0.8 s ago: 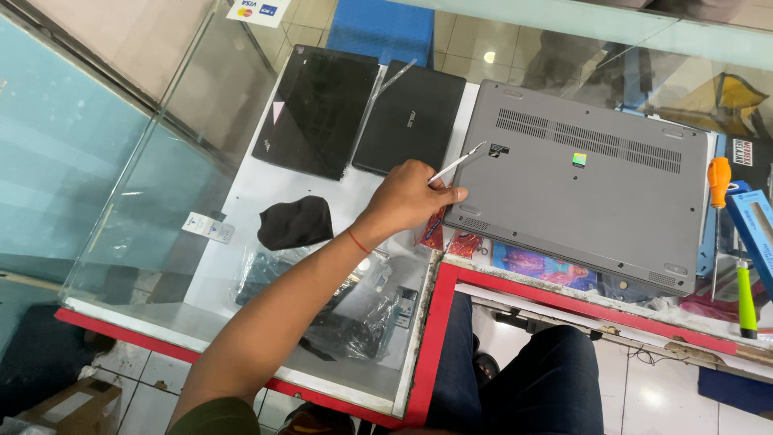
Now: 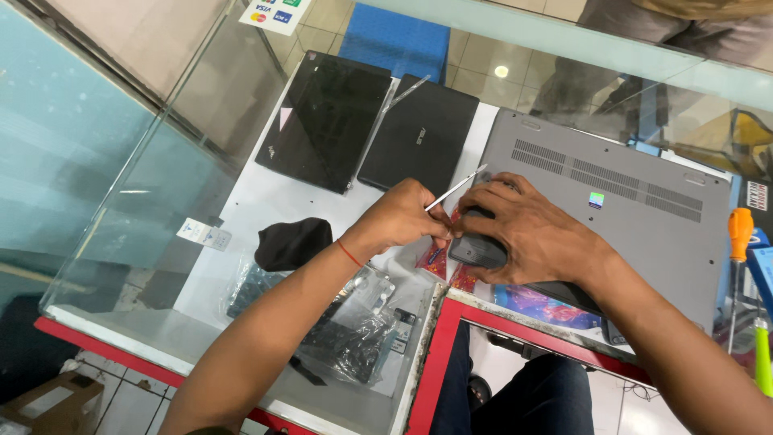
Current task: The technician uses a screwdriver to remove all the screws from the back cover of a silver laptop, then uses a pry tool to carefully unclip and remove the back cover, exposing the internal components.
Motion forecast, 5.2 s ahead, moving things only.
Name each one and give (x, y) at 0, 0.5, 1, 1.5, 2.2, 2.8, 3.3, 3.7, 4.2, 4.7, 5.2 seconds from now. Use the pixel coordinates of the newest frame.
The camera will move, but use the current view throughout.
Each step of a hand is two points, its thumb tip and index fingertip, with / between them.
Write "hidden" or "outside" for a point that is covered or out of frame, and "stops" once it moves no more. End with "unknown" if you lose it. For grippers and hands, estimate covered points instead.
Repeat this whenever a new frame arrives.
thin metal pry tool: (452, 191) (451, 187) (456, 184) (460, 178) (468, 103) (474, 88) (474, 86) (478, 81) (472, 121) (458, 193) (446, 194)
left hand: (458, 236)/(451, 234) (454, 237)/(445, 236) (462, 232)/(449, 234) (465, 226)/(455, 225) (486, 144)/(477, 146) (489, 127)/(481, 131) (489, 119)/(482, 128) (487, 118)/(482, 127) (480, 159)/(473, 164) (466, 237)/(453, 238) (460, 229)/(446, 236)
right hand: (476, 269)/(461, 233) (506, 187)/(514, 161) (556, 153)/(581, 135) (550, 156)/(575, 135) (554, 156)/(575, 137) (532, 161)/(572, 136) (534, 142)/(571, 133) (534, 140)/(573, 134) (533, 139)/(572, 134) (544, 141)/(572, 133) (473, 282)/(461, 258)

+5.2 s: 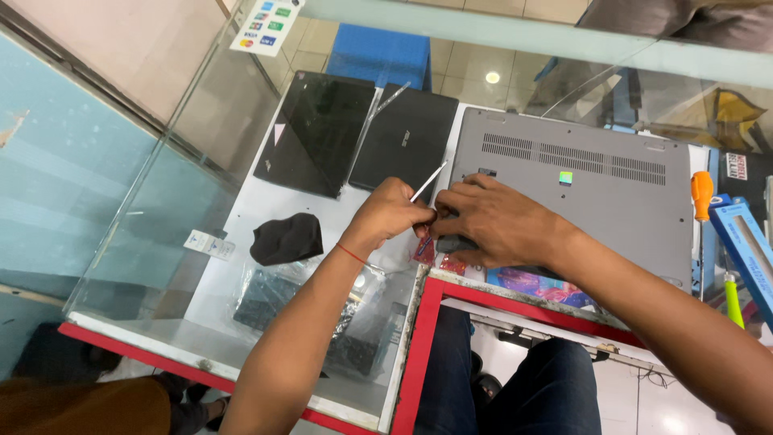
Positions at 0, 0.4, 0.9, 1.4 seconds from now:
thin metal pry tool: (426, 184) (428, 181) (423, 193) (451, 161)
silver-gray laptop back cover: (565, 201) (569, 198) (580, 193) (584, 190)
left hand: (442, 215)/(430, 222) (431, 216)/(425, 222) (431, 209)/(424, 218) (472, 178)/(457, 198)
right hand: (452, 258)/(440, 236) (452, 256)/(439, 237) (455, 233)/(439, 222) (440, 225)/(437, 217)

